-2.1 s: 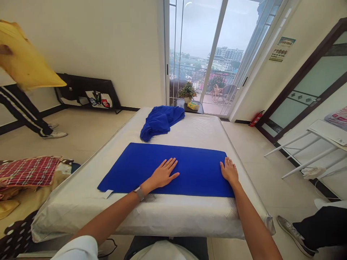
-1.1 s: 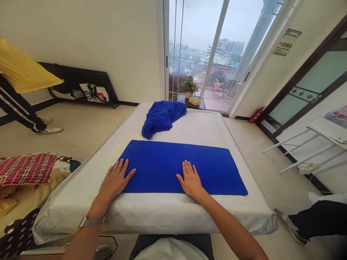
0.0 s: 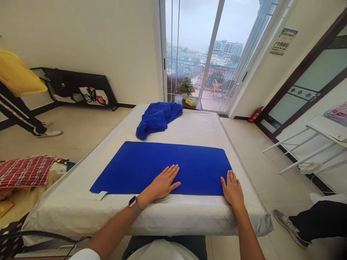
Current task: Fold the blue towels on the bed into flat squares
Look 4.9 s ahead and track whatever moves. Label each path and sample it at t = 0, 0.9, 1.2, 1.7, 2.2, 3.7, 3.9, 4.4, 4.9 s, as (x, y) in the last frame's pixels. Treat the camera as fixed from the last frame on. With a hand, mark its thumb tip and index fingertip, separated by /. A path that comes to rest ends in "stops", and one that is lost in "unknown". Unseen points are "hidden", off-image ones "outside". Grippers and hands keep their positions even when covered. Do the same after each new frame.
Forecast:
left hand: (180, 184)/(182, 168) (117, 177)/(106, 167) (117, 176)/(106, 166) (116, 177)/(107, 167) (178, 171)/(176, 158) (129, 161)/(122, 153) (129, 162)/(122, 153) (168, 152)/(163, 144) (152, 149)/(151, 142)
right hand: (222, 178)/(229, 171) (221, 176)/(229, 170) (183, 166)/(188, 157) (191, 167)/(197, 159) unknown

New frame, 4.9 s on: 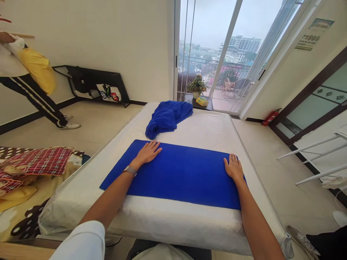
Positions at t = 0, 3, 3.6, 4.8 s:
left hand: (161, 150)/(159, 143) (144, 147)/(143, 140) (185, 158)/(186, 152) (147, 148)/(146, 140)
right hand: (225, 159)/(231, 154) (274, 243)/(254, 238) (205, 169)/(201, 168) (232, 164)/(232, 156)

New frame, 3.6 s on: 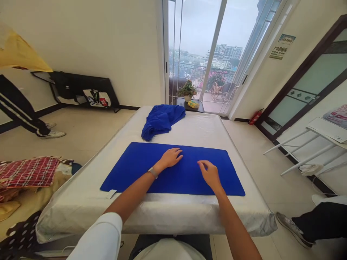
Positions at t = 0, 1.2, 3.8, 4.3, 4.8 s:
left hand: (181, 155)/(181, 150) (143, 150)/(142, 143) stops
right hand: (200, 163)/(197, 162) (223, 156)/(223, 150) unknown

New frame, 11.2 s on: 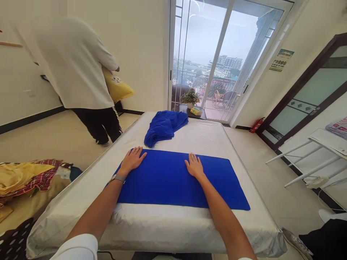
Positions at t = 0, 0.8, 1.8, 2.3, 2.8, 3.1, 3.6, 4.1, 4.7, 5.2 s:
left hand: (146, 154)/(142, 147) (182, 161)/(180, 154) (143, 156)/(140, 149) unknown
right hand: (186, 161)/(189, 154) (217, 163)/(222, 158) (204, 161)/(207, 155) (199, 163)/(203, 156) (219, 164)/(225, 160) (220, 164)/(225, 160) (220, 164)/(225, 160) (185, 159)/(188, 153) (214, 162)/(219, 158) (215, 162)/(217, 156)

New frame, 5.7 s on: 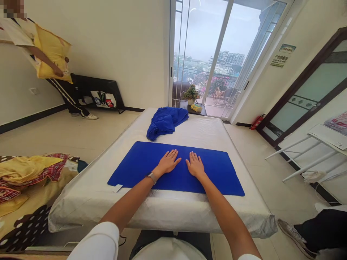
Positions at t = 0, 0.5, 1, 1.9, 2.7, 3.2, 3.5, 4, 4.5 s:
left hand: (180, 160)/(179, 152) (134, 158)/(131, 151) (182, 173)/(182, 162) (142, 169)/(136, 159) (143, 179)/(144, 169) (131, 177)/(130, 167) (151, 171)/(148, 161) (178, 179)/(179, 166) unknown
right hand: (187, 160)/(191, 153) (222, 164)/(227, 159) (179, 171)/(182, 162) (219, 178)/(225, 171) (211, 180)/(216, 171) (226, 182)/(232, 175) (219, 180)/(225, 173) (188, 176)/(194, 167) (225, 180)/(234, 174)

